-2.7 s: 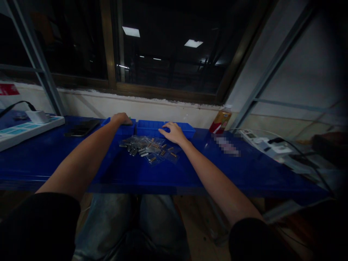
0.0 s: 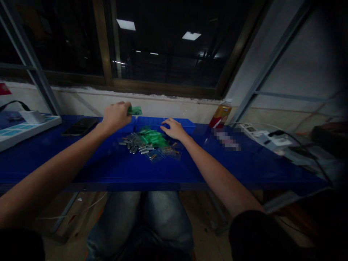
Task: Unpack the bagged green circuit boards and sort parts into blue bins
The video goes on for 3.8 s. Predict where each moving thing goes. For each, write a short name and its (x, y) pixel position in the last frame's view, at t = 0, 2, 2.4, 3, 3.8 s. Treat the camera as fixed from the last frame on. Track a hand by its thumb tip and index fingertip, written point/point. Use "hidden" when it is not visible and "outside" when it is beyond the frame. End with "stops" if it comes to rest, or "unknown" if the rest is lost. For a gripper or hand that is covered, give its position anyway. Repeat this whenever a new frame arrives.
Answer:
bunch of bagged dark green circuit boards: (134, 111) (126, 147) stops
small bagged green circuit board: hidden hidden hidden (147, 123) (166, 121)
left hand: (129, 116)/(128, 111) (125, 125)/(128, 124) (127, 121)/(126, 118) (141, 123)/(143, 123) (132, 127)/(135, 122)
right hand: (161, 127)/(161, 125) (162, 129)/(161, 125) (162, 129)/(161, 125) (151, 115)/(147, 119) (170, 115)/(168, 119)

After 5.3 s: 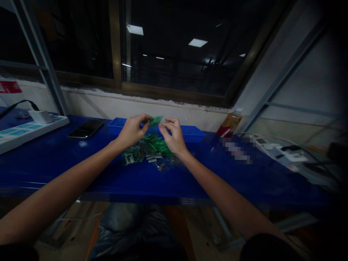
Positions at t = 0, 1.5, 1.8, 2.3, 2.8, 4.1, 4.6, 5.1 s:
small bagged green circuit board: (156, 120) (138, 115) hidden hidden hidden hidden hidden hidden
left hand: (150, 124)/(154, 122) (135, 117)/(135, 116) (130, 118)/(128, 114) (143, 136)/(146, 135) (152, 127)/(149, 128) (151, 123)/(148, 129) (151, 127)/(150, 125) (149, 128)/(153, 129)
right hand: (161, 124)/(158, 127) (160, 130)/(155, 123) (160, 132)/(157, 131) (159, 134)/(157, 134) (157, 131)/(157, 134) (162, 126)/(164, 132) (162, 129)/(158, 127) (161, 127)/(158, 125)

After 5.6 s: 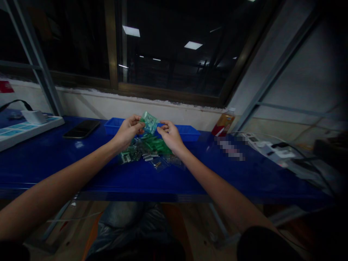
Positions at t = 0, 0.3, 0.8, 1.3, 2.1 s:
right hand: (158, 127)/(157, 123) (165, 117)/(155, 124) (158, 127)/(161, 119) (160, 130)/(157, 129) (158, 129)/(153, 128)

